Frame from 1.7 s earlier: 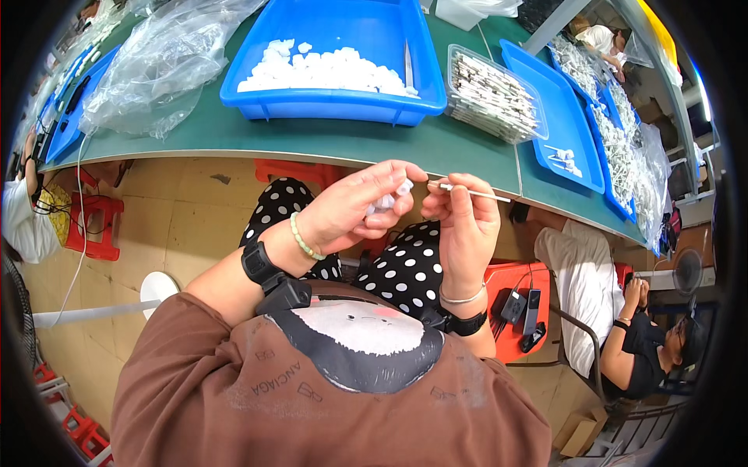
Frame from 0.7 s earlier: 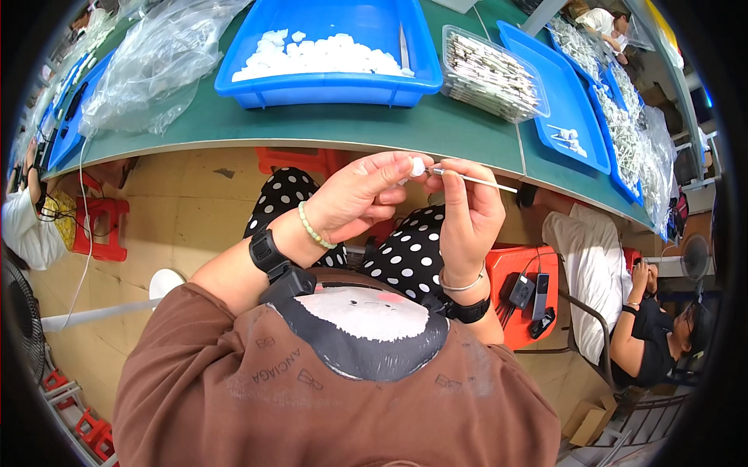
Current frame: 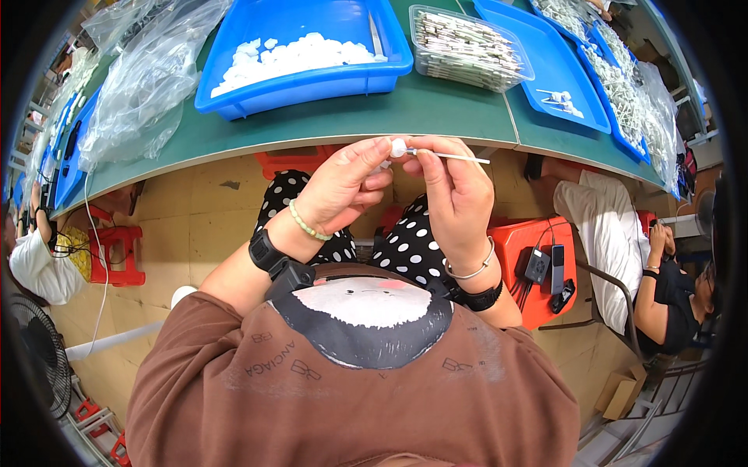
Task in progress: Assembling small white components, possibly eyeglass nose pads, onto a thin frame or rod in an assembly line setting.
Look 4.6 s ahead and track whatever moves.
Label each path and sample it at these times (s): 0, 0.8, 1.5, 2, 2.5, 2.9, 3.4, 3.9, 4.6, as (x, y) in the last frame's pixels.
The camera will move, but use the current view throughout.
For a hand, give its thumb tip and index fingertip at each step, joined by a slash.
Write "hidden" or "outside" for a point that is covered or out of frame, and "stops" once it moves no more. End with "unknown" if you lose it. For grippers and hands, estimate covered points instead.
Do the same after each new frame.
thin white cable stem: (449, 156) (439, 168) (449, 149) (449, 157) (445, 142) (438, 141) (480, 136) hidden hidden
small white plastic cap: (397, 148) (396, 153) (399, 149) (401, 159) (420, 146) (416, 147) (448, 138) hidden hidden
handful of white plastic caps: (383, 165) (374, 161) (366, 157) (371, 165) (369, 156) (370, 152) hidden hidden hidden
left hand: (384, 141)/(404, 149) (386, 146)/(404, 153) (394, 163)/(400, 136) (403, 170)/(408, 148) (399, 149)/(414, 145) (402, 140)/(411, 144) (405, 159)/(421, 150) (406, 177)/(416, 185) (390, 168)/(403, 169)
right hand: (421, 156)/(417, 151) (412, 164)/(412, 151) (428, 154)/(422, 141) (421, 160)/(417, 153) (446, 145)/(429, 137) (440, 143)/(420, 138) (474, 136)/(464, 132) (514, 44)/(515, 38) (488, 9)/(486, 2)

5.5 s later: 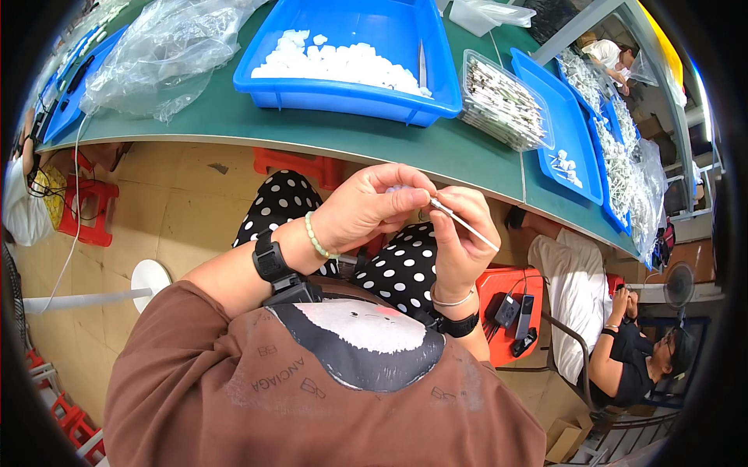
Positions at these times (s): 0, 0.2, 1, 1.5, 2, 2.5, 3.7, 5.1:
thin white cable stem: (463, 223) (471, 216) (463, 223) (464, 220) (488, 210) (491, 196) (479, 197) (494, 202)
left hand: (421, 194)/(429, 194) (424, 195)/(432, 190) (437, 176)/(440, 181) (435, 177)/(438, 185) (420, 171)/(424, 178) (419, 177)/(433, 185) (428, 178)/(436, 186) (421, 191)/(439, 185)
right hand: (432, 215)/(443, 199) (446, 206)/(461, 194) (446, 198)/(458, 192) (445, 198)/(459, 194) (468, 198)/(477, 188) (477, 191)/(473, 180) (460, 195)/(462, 181) (475, 197)/(476, 185)

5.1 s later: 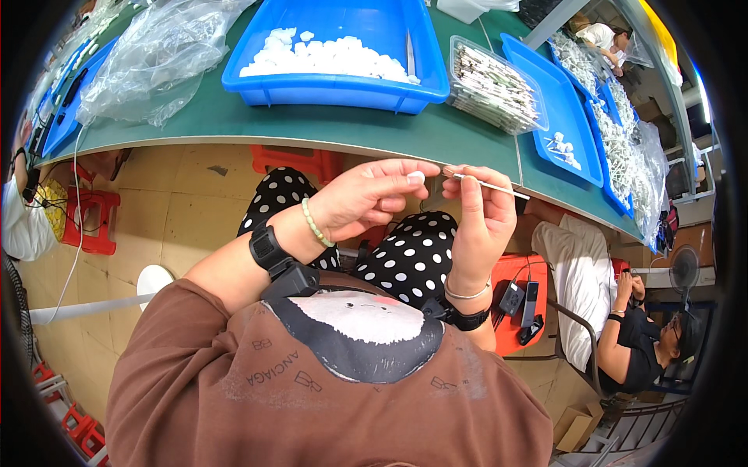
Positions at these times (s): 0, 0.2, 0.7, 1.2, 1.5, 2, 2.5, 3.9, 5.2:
thin white cable stem: (489, 186) (481, 188) (482, 189) (481, 187) (485, 193) (472, 200) (473, 194) (461, 198) (473, 178)
small white plastic cap: (416, 177) (418, 171) (421, 174) (424, 175) (429, 172) (428, 168) (424, 169) (421, 169) (445, 173)
handful of white plastic caps: hidden (386, 189) hidden hidden hidden hidden hidden hidden (394, 170)
left hand: (414, 178)/(432, 172) (408, 163)/(430, 163) (412, 167)/(431, 165) (415, 172)/(430, 161) (425, 171)/(441, 171) (419, 165)/(437, 169) (416, 167)/(432, 170) (413, 166)/(426, 165) (433, 184)/(436, 166)
right hand: (469, 181)/(469, 170) (457, 182)/(459, 170) (458, 183)/(461, 172) (456, 183)/(458, 171) (462, 185)/(465, 171) (442, 185)/(450, 173) (443, 182)/(447, 171) (439, 188)/(440, 171) (468, 182)/(458, 169)

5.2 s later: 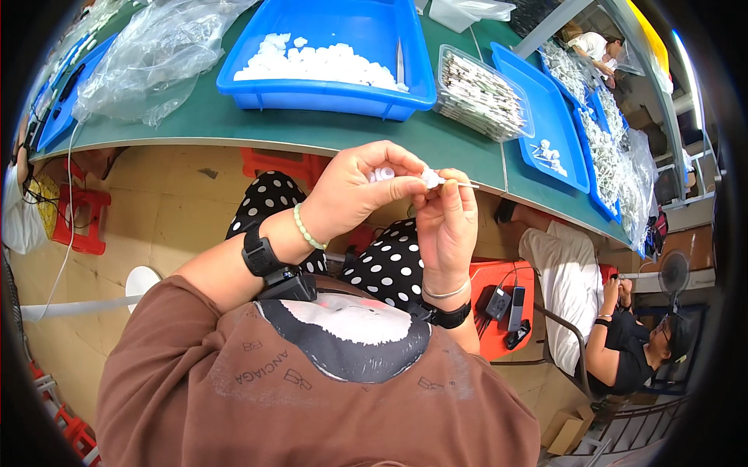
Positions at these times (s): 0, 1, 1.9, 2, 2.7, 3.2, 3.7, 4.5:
thin white cable stem: (458, 183) (511, 177) hidden hidden hidden hidden hidden hidden
small white plastic cap: (430, 179) (482, 157) hidden hidden hidden hidden hidden hidden
thin white cable stem: hidden hidden hidden hidden hidden (411, 230) (477, 225) (445, 230)
left hand: (418, 189)/(422, 172) (404, 166)/(416, 170) (395, 173)/(405, 178) (395, 173)/(405, 178) (390, 166)/(398, 166) (401, 188)/(405, 192) (441, 183)/(453, 179) (416, 175)/(418, 180)
right hand: (453, 187)/(443, 175) (501, 168)/(500, 157) (470, 83)/(467, 75) (471, 82)/(468, 74) (496, 76)/(501, 64) (411, 212)/(407, 201) (450, 199)/(468, 195) (430, 199)/(441, 198)

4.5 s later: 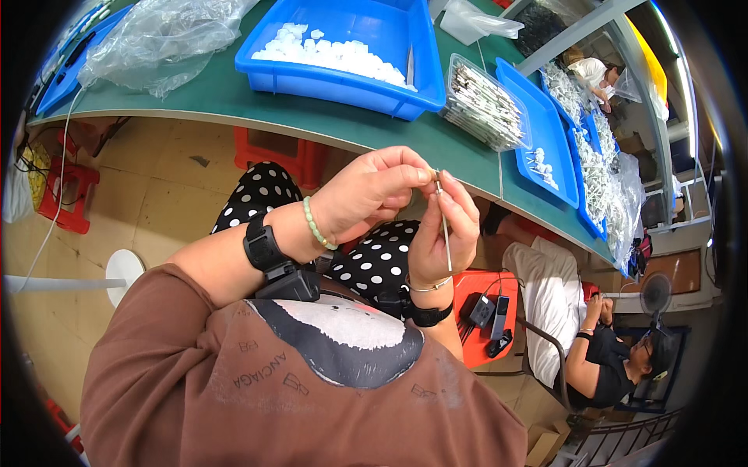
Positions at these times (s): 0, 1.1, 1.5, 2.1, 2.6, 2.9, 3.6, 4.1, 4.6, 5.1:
thin white cable stem: (445, 226) (440, 220) (456, 222) (476, 196) (477, 192) (479, 193) (475, 188) (471, 187) (466, 196) (462, 197)
small white plastic cap: hidden hidden hidden hidden (403, 200) (399, 176) (411, 171) stops
handful of white plastic caps: hidden hidden hidden (380, 184) (376, 215) (373, 193) hidden hidden hidden hidden
left hand: (422, 171)/(423, 176) (421, 168)/(420, 173) (420, 169)/(418, 175) (400, 170)/(406, 179) (403, 189)/(423, 194) (401, 164)/(421, 173) (406, 170)/(419, 168) (413, 167)/(427, 168) stops
right hand: (432, 196)/(444, 195) (424, 190)/(442, 189) (433, 195)/(452, 193) (454, 189)/(457, 183) (456, 186)/(460, 179) (456, 188)/(461, 181) (455, 184)/(457, 176) (450, 180)/(451, 172) (439, 187)/(444, 175) (434, 187)/(440, 178)

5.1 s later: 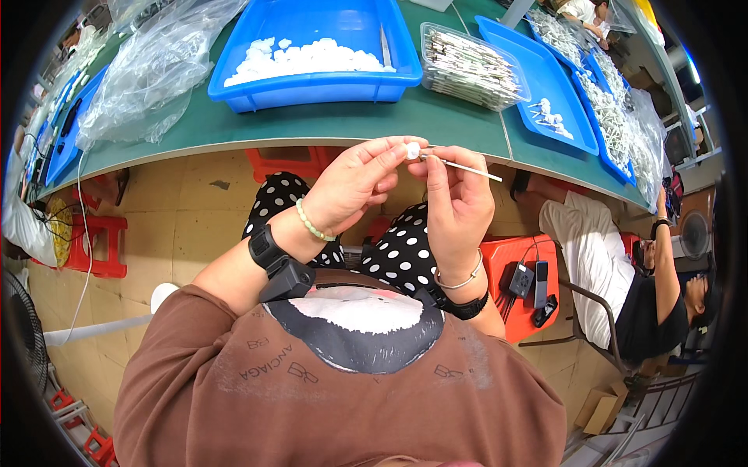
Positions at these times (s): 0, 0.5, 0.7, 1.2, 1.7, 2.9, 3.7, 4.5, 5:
thin white cable stem: (463, 167) (463, 171) (460, 172) (456, 173) (457, 173) (465, 160) (449, 153) (458, 162) hidden
small white plastic cap: (413, 151) (415, 154) (413, 155) (412, 154) (413, 155) (423, 162) (422, 153) (415, 172) hidden
left hand: (406, 151)/(422, 147) (403, 149)/(423, 151) (403, 150)/(422, 152) (403, 149)/(420, 153) (405, 151)/(420, 158) (411, 171)/(414, 153) (407, 149)/(415, 142) (415, 166)/(417, 163) (405, 159)/(405, 164)
right hand: (431, 163)/(435, 152) (432, 164)/(436, 155) (429, 165)/(434, 156) (434, 165)/(427, 152) (431, 167)/(427, 151) (445, 164)/(434, 152) (446, 156)/(433, 143) (445, 163)/(435, 155) (550, 103)/(551, 86)

